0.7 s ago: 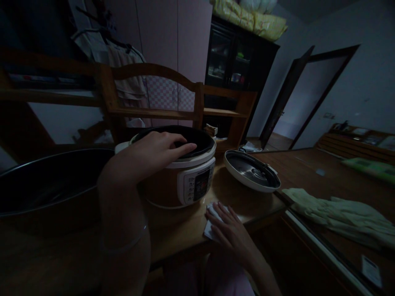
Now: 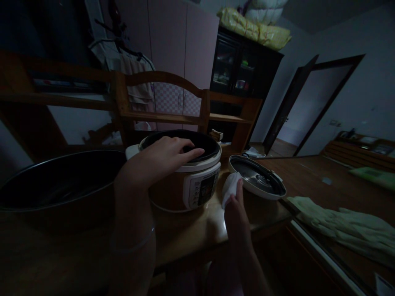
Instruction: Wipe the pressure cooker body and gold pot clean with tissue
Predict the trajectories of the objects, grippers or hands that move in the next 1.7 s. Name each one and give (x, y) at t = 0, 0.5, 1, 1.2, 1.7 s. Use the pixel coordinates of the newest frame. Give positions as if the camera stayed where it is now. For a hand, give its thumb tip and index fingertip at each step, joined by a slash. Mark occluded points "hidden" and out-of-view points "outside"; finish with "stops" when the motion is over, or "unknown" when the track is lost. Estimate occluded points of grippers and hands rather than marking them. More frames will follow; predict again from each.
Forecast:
white tissue: (231, 188) (210, 184) (213, 190) (205, 181) (206, 189)
right hand: (232, 194)/(239, 181) (198, 196)/(215, 179) (192, 208)/(215, 185) (193, 196)/(213, 173) (188, 208)/(205, 185)

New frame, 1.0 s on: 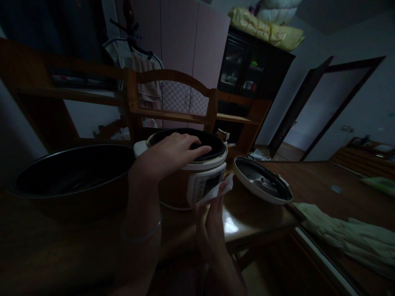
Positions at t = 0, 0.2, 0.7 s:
white tissue: (217, 190) (210, 181) (210, 189)
right hand: (196, 206)/(220, 186) (198, 195)/(218, 173) (191, 207)/(210, 184)

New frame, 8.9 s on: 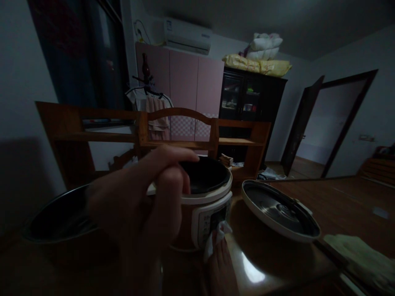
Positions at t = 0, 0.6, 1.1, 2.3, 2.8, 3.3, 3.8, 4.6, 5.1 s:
white tissue: (217, 237) (211, 235) (186, 217) (186, 259) (235, 247) (227, 226) (203, 251) (226, 218) (218, 224)
left hand: (172, 161)/(193, 160) (171, 169)/(178, 166) (175, 171)/(183, 169) (178, 170)/(184, 169) (181, 168)/(185, 168) (182, 169)/(185, 167) (179, 171)/(184, 166) unknown
right hand: (207, 258)/(212, 240) (197, 263)/(203, 233) (174, 249)/(171, 222) outside/(178, 264) (238, 271)/(233, 252) (226, 241)/(225, 225) (194, 287)/(203, 246) (204, 249)/(222, 215) (197, 266)/(210, 226)

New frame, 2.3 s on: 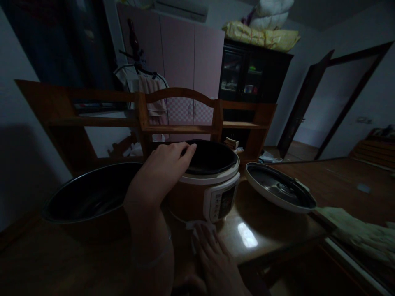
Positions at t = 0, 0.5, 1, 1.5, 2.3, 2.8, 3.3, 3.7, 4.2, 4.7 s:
white tissue: (199, 230) (243, 219) (237, 203) (216, 223) (236, 195) (228, 201) (251, 204) (236, 200) (226, 208) (222, 220)
right hand: (189, 278)/(192, 234) (247, 237)/(240, 223) (237, 215)/(234, 201) (210, 250)/(216, 219) (217, 222)/(232, 193) (211, 235)/(222, 202) (242, 230)/(253, 206) (223, 223)/(229, 199) (215, 242)/(221, 212) (216, 257)/(222, 222)

